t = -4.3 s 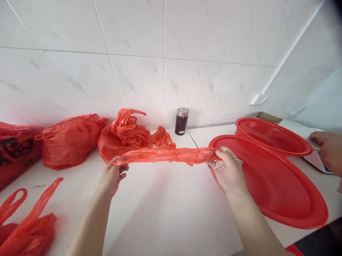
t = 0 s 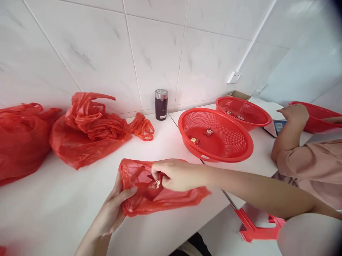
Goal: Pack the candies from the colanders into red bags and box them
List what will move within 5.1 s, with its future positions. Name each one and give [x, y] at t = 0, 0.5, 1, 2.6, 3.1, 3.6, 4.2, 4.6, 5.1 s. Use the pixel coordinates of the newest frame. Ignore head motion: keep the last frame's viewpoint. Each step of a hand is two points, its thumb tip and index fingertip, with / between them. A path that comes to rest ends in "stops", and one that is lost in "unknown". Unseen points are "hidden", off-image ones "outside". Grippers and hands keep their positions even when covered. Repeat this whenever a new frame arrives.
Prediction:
red plastic bag: [155, 191] [155, 188] [153, 187] [116, 168] [122, 178] hidden [91, 198] [126, 172] [132, 164]
left hand: [138, 186]/[128, 162] [133, 182]/[126, 164] [131, 183]/[121, 168] [55, 118]/[60, 94] [12, 113]/[32, 125] unknown
right hand: [169, 177]/[161, 179] [211, 125]/[209, 122] [231, 122]/[226, 121] [196, 118]/[189, 118] [190, 110]/[181, 116] unknown

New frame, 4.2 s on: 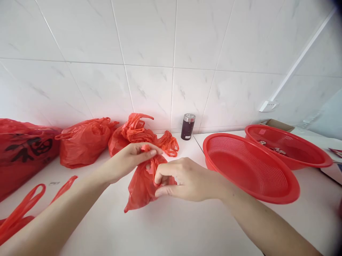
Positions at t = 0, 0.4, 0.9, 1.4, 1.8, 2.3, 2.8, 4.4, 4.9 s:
red plastic bag: [144, 185] [160, 176] [161, 173] [160, 182] [162, 172] [162, 173] [161, 171] [73, 241] [90, 220]
left hand: [156, 152]/[161, 155] [145, 158]/[156, 156] [143, 174]/[149, 178] [150, 165]/[153, 166] [147, 162]/[147, 163] [146, 164]/[146, 166] [139, 161]/[140, 167] outside [142, 233]/[144, 230]
right hand: [158, 181]/[162, 179] [160, 150]/[152, 150] [172, 150]/[177, 155] [166, 162]/[168, 162] [172, 157]/[174, 157] [175, 157]/[176, 156] [179, 152]/[180, 156] unknown

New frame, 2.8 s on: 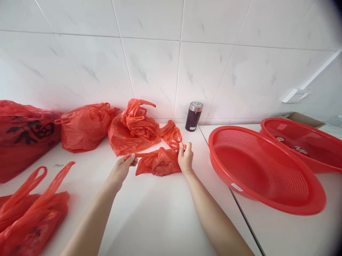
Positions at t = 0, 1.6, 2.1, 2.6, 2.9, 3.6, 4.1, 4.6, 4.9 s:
red plastic bag: [160, 163] [62, 229] [84, 209] stops
red plastic bag: [171, 134] [171, 134] [171, 134] [171, 134] [172, 133] [174, 159] [183, 160] [167, 151] [175, 156]
left hand: [136, 152]/[137, 157] [93, 247]/[98, 243] [133, 228]/[137, 222] [188, 195]/[189, 195] [172, 141]/[176, 133] [166, 158]/[167, 154] [180, 168]/[178, 155] [147, 143]/[148, 140] [143, 139]/[139, 130]

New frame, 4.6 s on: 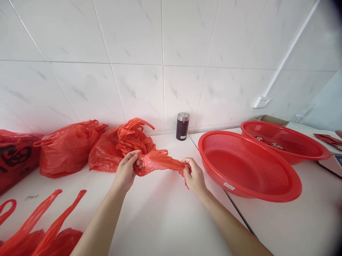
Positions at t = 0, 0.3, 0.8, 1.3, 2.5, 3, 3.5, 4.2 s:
red plastic bag: [160, 162] [169, 167] [179, 187] [180, 178] [171, 198] [173, 186] [178, 192] [171, 189]
left hand: [139, 155]/[140, 153] [135, 151]/[131, 142] [162, 172]/[162, 167] [174, 176]/[175, 173] [175, 189]/[175, 196] unknown
right hand: [187, 167]/[183, 166] [185, 160]/[186, 168] [181, 166]/[185, 174] [180, 167]/[181, 176] [170, 184]/[170, 189] [194, 169]/[195, 177] [192, 168]/[188, 177] [182, 189]/[175, 190]

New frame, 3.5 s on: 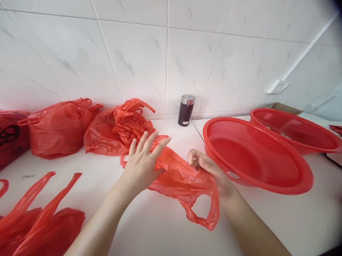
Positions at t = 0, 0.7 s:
red plastic bag: [179, 179] [170, 174]
right hand: [199, 157]/[193, 165] [184, 175]/[175, 176]

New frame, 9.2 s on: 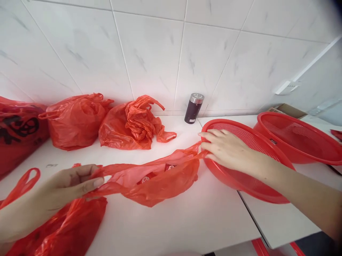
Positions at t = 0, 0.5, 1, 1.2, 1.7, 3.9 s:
red plastic bag: [158, 181] [153, 164] [146, 166] [143, 167] [140, 175] [152, 165]
red and white wrapped candies: [158, 174] [126, 173] hidden hidden hidden hidden
right hand: [208, 152]/[205, 150] [227, 111]/[220, 112] [206, 112]/[201, 114] [209, 111]/[205, 112] [146, 118]/[139, 114] [167, 129]/[162, 134]

